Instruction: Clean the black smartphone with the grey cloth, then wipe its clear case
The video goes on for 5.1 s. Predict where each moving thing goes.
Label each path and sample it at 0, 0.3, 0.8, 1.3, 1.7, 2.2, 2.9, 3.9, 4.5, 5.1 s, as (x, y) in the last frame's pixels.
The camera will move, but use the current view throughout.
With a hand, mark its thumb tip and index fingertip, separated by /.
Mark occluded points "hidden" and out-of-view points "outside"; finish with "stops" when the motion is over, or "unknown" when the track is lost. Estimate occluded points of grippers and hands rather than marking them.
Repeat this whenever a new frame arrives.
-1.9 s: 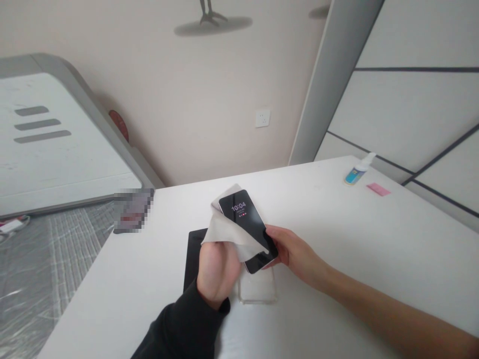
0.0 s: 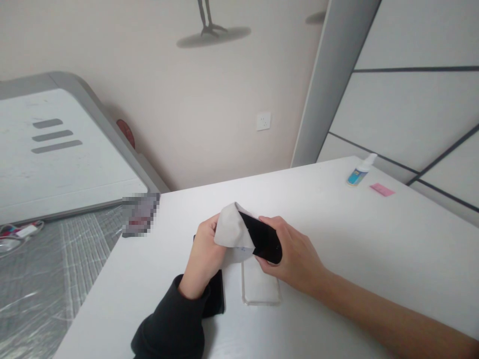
black smartphone: (258, 235) (259, 232) (261, 227) (261, 227) (258, 239) (254, 261) (264, 266) (269, 228) (272, 223) (274, 224)
grey cloth: (233, 230) (235, 230) (235, 229) (235, 228) (229, 228) (240, 233) (250, 242) (238, 233) stops
left hand: (239, 228)/(243, 229) (237, 227)/(240, 231) (246, 225)/(244, 216) (243, 225)/(242, 219) (239, 219)/(240, 227) (255, 226)/(250, 240) (267, 236)/(266, 251) (253, 215)/(256, 217) (253, 227)/(252, 230) (252, 225)/(249, 229)
right hand: (263, 250)/(258, 222) (263, 249)/(259, 218) (261, 248)/(266, 215) (258, 252)/(265, 215) (261, 239)/(251, 230) (280, 210)/(286, 232) (270, 220)/(285, 240) (285, 208)/(276, 220) (299, 205)/(279, 219) (311, 206)/(278, 224)

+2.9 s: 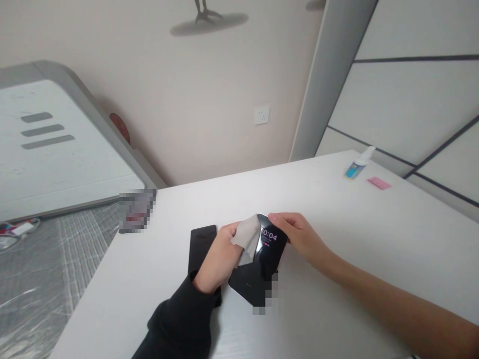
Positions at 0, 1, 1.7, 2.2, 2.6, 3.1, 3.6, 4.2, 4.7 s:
black smartphone: (260, 259) (265, 222) (269, 218) (271, 218) (268, 219) stops
grey cloth: (247, 236) (234, 228) (235, 229) (236, 229) (233, 228) (234, 228) (236, 231) (239, 236) (243, 232)
left hand: (264, 230)/(262, 245) (250, 209)/(253, 212) (250, 221)/(249, 225) (249, 220)/(246, 223) (252, 222)/(250, 222) (251, 227)/(248, 220) (249, 218)/(249, 225) (250, 224)/(242, 226) (254, 226)/(247, 226)
right hand: (266, 214)/(282, 234) (282, 202)/(273, 214) (296, 199)/(275, 213) (308, 199)/(274, 218) (302, 199)/(274, 220) (301, 199)/(272, 219) (297, 201)/(272, 222) (292, 201)/(274, 229) (289, 205)/(275, 224)

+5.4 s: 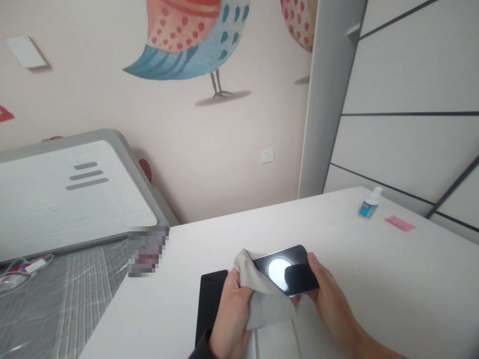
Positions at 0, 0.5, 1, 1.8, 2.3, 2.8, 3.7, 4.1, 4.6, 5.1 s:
black smartphone: (284, 272) (283, 270) (285, 266) (296, 271) (297, 269) (305, 280) (310, 291) (307, 294) (325, 282) (325, 288)
grey cloth: (260, 289) (261, 288) (261, 287) (266, 302) (270, 302) (273, 304) (295, 324) (290, 332) (298, 341) (299, 334)
left hand: (270, 276)/(261, 266) (264, 276)/(259, 266) (263, 263)/(265, 270) (284, 284)/(274, 266) (292, 297)/(283, 273) (292, 293)/(285, 282) (323, 318)/(326, 333) (306, 332)/(314, 331) (330, 342)/(325, 350) (325, 332)/(320, 335)
right hand: (306, 250)/(292, 272) (309, 249)/(290, 273) (309, 252)/(294, 242) (309, 251)/(297, 249) (317, 240)/(302, 244) (320, 243)/(301, 250) (320, 226)/(295, 251) (318, 223)/(289, 233) (306, 227)/(304, 234) (294, 247)/(292, 241)

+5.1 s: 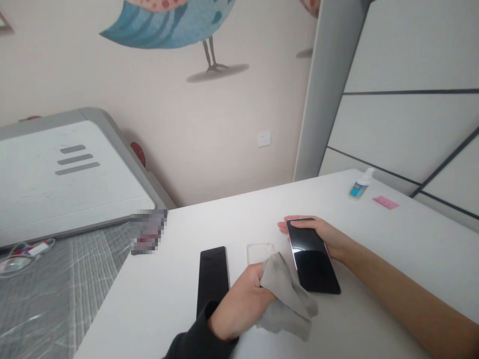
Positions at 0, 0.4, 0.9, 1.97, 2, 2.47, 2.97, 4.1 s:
black smartphone: (312, 256) (306, 266) (305, 262) (302, 269) (302, 269) (302, 269) (302, 269) hidden
grey cloth: (287, 294) (292, 298) (231, 257) (204, 239) (205, 239) (209, 243) (239, 254) (293, 278)
clear phone case: (260, 255) (260, 255) (260, 255) (260, 255) (260, 255) (264, 278) (256, 253) (265, 255)
left hand: (309, 291)/(305, 294) (316, 309)/(311, 297) (192, 243)/(221, 227) (185, 228)/(196, 209) (184, 228)/(196, 208) (186, 231)/(204, 217) (240, 230)/(259, 220) (313, 296)/(291, 241)
right hand: (287, 225)/(284, 220) (282, 234)/(280, 231) (283, 230)/(277, 230) (280, 232)/(275, 235) (279, 233)/(274, 235) (273, 240)/(279, 243) (275, 223)/(273, 227) (289, 224)/(256, 240)

